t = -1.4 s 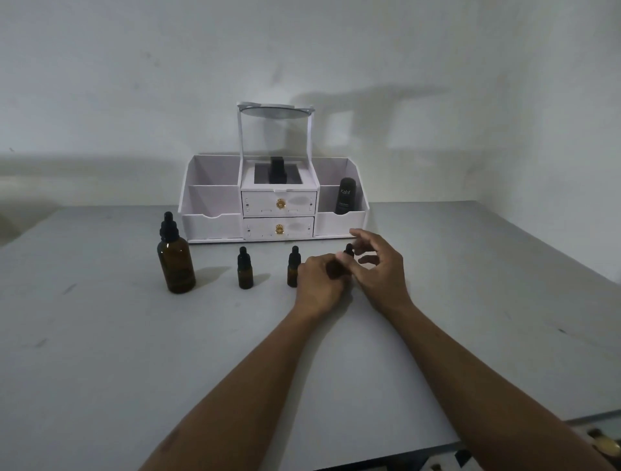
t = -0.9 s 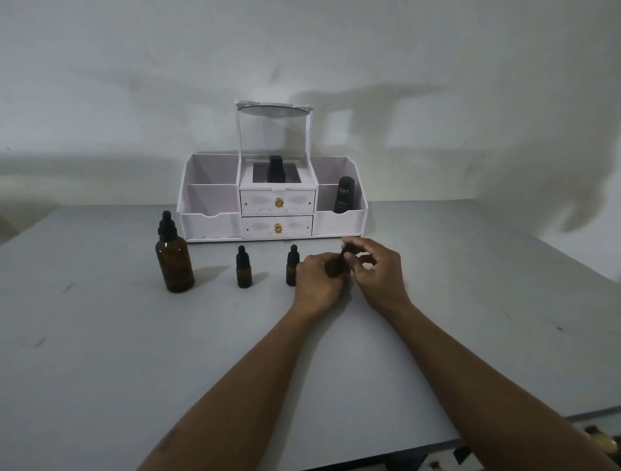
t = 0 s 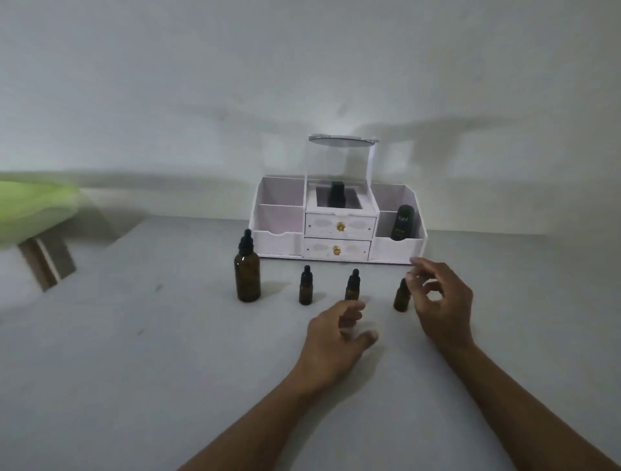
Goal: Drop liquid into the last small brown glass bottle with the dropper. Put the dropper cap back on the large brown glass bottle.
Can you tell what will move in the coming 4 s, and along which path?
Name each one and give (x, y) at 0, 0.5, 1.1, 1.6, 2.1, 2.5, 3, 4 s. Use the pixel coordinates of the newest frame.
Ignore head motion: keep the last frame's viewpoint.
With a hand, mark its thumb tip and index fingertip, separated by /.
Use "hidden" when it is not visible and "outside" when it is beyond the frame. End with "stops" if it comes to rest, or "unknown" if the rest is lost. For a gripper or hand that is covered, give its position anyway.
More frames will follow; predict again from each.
left hand: (378, 329)/(366, 301) (240, 281)/(222, 258) (254, 280)/(246, 260) stops
right hand: (411, 273)/(413, 261) (268, 244)/(267, 225) (245, 244)/(242, 226) (247, 246)/(250, 228) (237, 245)/(248, 226) (238, 247)/(247, 230) (250, 245)/(247, 229) (244, 246)/(248, 233)

